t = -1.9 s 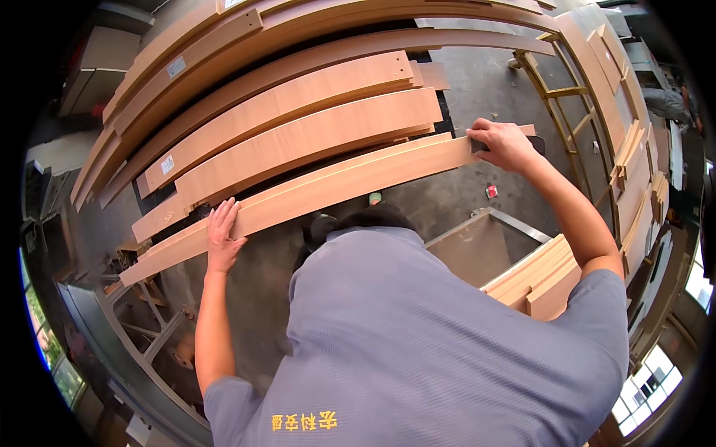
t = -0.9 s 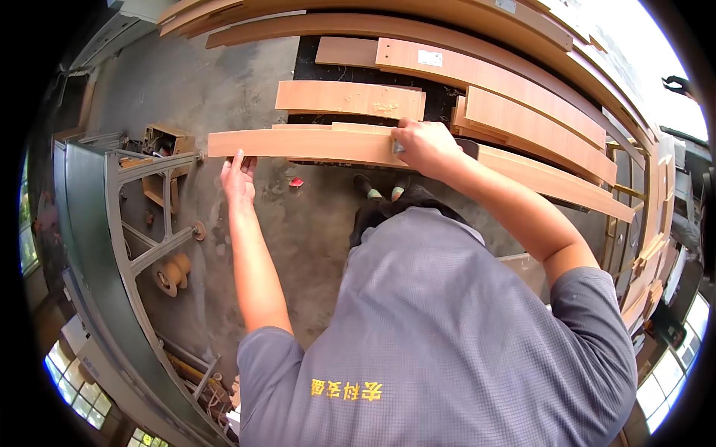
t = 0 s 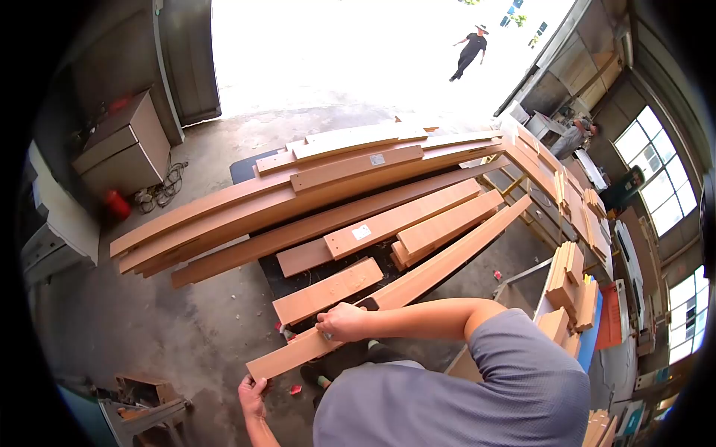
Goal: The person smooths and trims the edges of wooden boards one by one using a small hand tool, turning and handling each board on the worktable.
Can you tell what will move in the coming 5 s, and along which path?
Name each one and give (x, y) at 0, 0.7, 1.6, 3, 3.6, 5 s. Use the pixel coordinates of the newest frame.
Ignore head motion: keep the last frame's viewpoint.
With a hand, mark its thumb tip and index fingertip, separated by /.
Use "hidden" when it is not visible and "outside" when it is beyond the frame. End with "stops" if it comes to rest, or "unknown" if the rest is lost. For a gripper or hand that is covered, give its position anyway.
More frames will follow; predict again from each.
small dark hand tool: (326, 332) (327, 342) (260, 364) (500, 223) (531, 200) (501, 222)
long narrow wooden board: (408, 288) (372, 314) (360, 323) (461, 251) hidden (470, 244)
left hand: (259, 378)/(256, 373) (253, 377)/(252, 365) (229, 365)/(247, 355) (378, 305)/(349, 289) unknown
right hand: (337, 334)/(332, 328) (346, 342)/(331, 330) (278, 375)/(274, 371) (504, 221)/(502, 221) (535, 203)/(531, 199) (507, 230)/(493, 212)

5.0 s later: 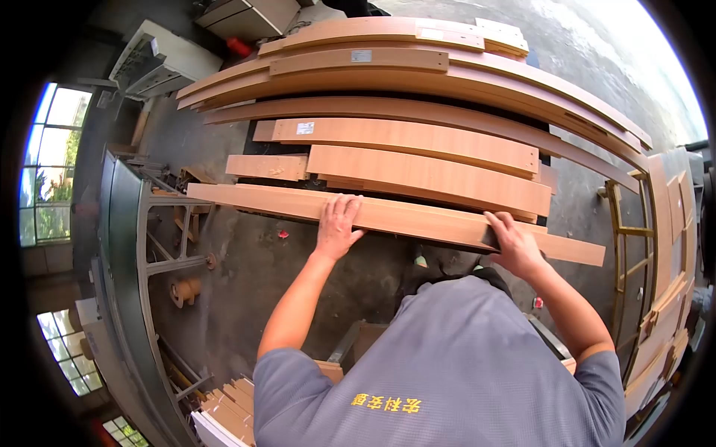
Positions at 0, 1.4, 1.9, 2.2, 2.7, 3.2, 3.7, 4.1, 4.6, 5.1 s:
small dark hand tool: (491, 237) (612, 225) (580, 150) (564, 143) (556, 141) (557, 146) (550, 146) (554, 130) (543, 178) (545, 239)
long narrow wooden board: (392, 217) (415, 155) (397, 105) (389, 106) (390, 92) (449, 118) (450, 123) (431, 105) stops
short wooden board with label and drilled holes: (360, 58) (360, 58) (360, 58) (360, 58) (360, 58) (360, 58) (364, 60) (384, 75) (416, 147) (449, 222)
left hand: (363, 228)/(360, 194) (391, 163)/(396, 136) (366, 109)/(369, 88) (402, 167)/(393, 140) (399, 186)/(385, 163) (393, 174)/(383, 153) (442, 78)/(449, 54) (427, 77)/(439, 56) (506, 178)/(502, 149) (374, 191)/(355, 159)
right hand: (494, 257)/(491, 212) (605, 234)/(613, 207) (578, 166)/(578, 137) (561, 151)/(560, 128) (556, 148)/(554, 126) (560, 160)/(557, 133) (551, 152)/(549, 135) (550, 135)/(553, 108) (542, 185)/(541, 155) (540, 248)/(543, 220)

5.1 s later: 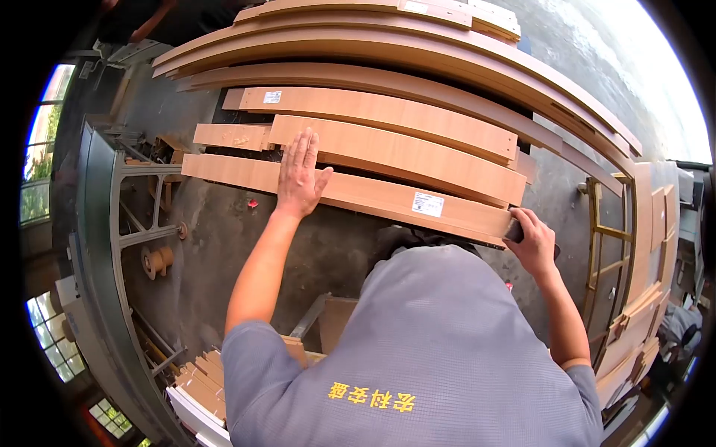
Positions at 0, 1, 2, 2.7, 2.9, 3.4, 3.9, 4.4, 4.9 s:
small dark hand tool: (514, 230) (514, 229) (297, 178) (314, 157) (480, 182) (531, 247) (507, 238) (495, 233) (320, 180)
short wooden board with label and drilled holes: (412, 201) (390, 200) (395, 197) (385, 198) (391, 201) (386, 211) (390, 206) (378, 207) (354, 190)
left hand: (332, 165)/(314, 131) (304, 202)/(280, 183) (263, 200)/(255, 175) (288, 203)/(281, 186) (359, 214)/(366, 185) (368, 195)/(381, 177) (371, 211)/(378, 173) (290, 184)/(264, 167) (265, 187)/(256, 172)
right hand: (508, 238)/(514, 210) (517, 241)/(515, 219) (300, 186)/(300, 172) (313, 168)/(315, 143) (469, 186)/(485, 166) (524, 252)/(538, 236) (505, 246)/(511, 224) (497, 242)/(495, 220) (324, 183)/(321, 173)

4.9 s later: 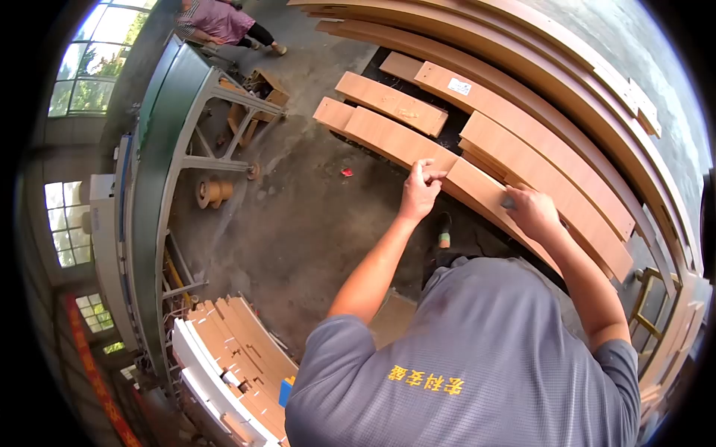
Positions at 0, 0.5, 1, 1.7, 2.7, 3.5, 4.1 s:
small dark hand tool: (508, 201) (526, 234) (441, 185) hidden (556, 343) (504, 383) (494, 420)
short wooden board with label and drilled holes: (515, 218) (499, 208) (524, 223) (545, 245) (534, 158) (592, 294) (559, 369)
left hand: (438, 179)/(431, 159) (450, 189)/(467, 157) (439, 181)/(461, 154) (462, 203)/(486, 175) (516, 160)/(536, 137) (579, 270)/(602, 275) (562, 345)/(576, 358)
right hand: (512, 207)/(510, 195) (524, 242)/(527, 219) (443, 192)/(444, 182) (614, 333)/(613, 330) (556, 336)/(558, 334) (507, 383)/(504, 380) (500, 429)/(492, 410)

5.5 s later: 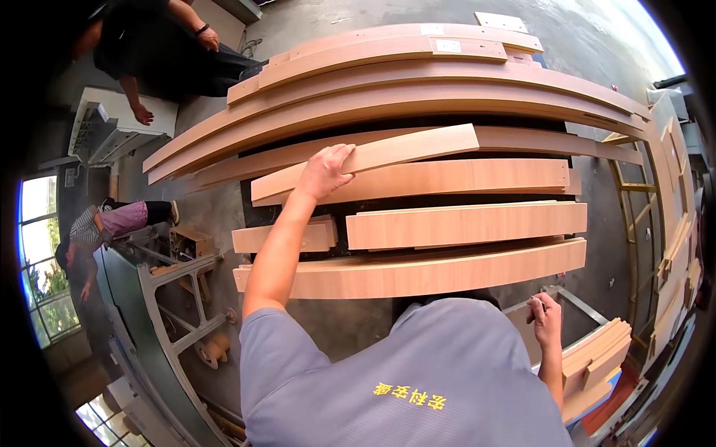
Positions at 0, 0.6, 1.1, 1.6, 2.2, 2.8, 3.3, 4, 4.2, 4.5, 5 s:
small dark hand tool: (534, 307) (533, 307) (528, 305) (526, 300) (528, 327) (521, 324) (522, 324) (527, 321) (528, 320) (538, 320) (628, 286)
short wooden board with label and drilled holes: (364, 159) (403, 138) (313, 207) (310, 208) (333, 212) stops
very long narrow wooden board: (392, 96) (392, 96) (392, 96) (392, 96) (392, 96) (392, 96) (464, 86) (431, 89) (435, 97) (454, 108) (525, 239)
left hand: (355, 175)/(356, 147) (396, 143)/(406, 132) (293, 210)/(301, 201) (302, 208)/(301, 206) (392, 128)/(391, 103) (397, 112)/(406, 85) (397, 103)/(406, 93) (389, 100)/(399, 90) (392, 112)/(403, 90) (393, 122)/(400, 99) (443, 264)/(448, 231)
right hand: (534, 294)/(531, 304) (531, 296)/(529, 306) (526, 290)/(525, 298) (522, 286)/(522, 298) (516, 312)/(515, 318) (518, 318)/(518, 321) (520, 319)/(519, 324) (524, 314)/(523, 320) (526, 313)/(525, 319) (530, 321)/(542, 311) (622, 289)/(634, 274)

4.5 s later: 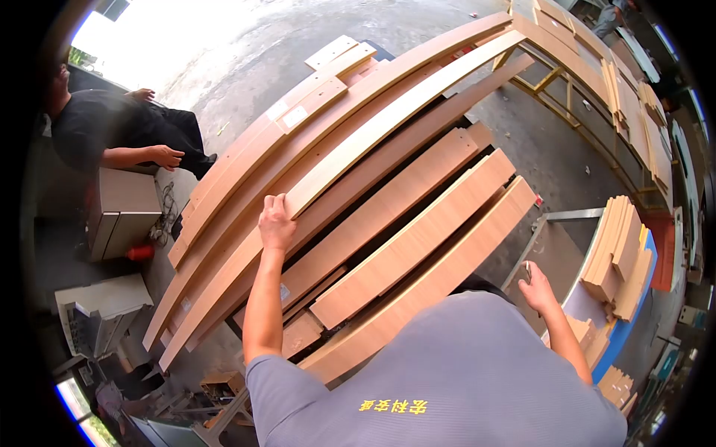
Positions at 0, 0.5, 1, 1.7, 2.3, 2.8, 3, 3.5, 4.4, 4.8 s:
small dark hand tool: (526, 272) (582, 184) (571, 166) (549, 155) (498, 220) (389, 331) (345, 364) (276, 405) (267, 406) hidden
very long narrow wooden board: (330, 165) (467, 223) (490, 236) (504, 221) (433, 296) (341, 373) (323, 388) (279, 414) (293, 408) (430, 316)
left hand: (292, 214)/(284, 193) (401, 299)/(383, 275) (434, 300)/(423, 278) (502, 243)/(499, 214) (425, 312)/(398, 299) (326, 380)/(292, 375) (271, 404)/(247, 403) (227, 422)/(218, 425) (235, 427)/(220, 428) (347, 364)/(325, 349)
right hand: (518, 279)/(525, 261) (578, 192)/(579, 169) (571, 177)/(566, 151) (554, 158)/(541, 147) (505, 222)/(486, 214) (396, 336)/(378, 326) (352, 367)/(339, 360) (280, 407)/(273, 403) (274, 407)/(269, 404) (397, 330)/(394, 325)

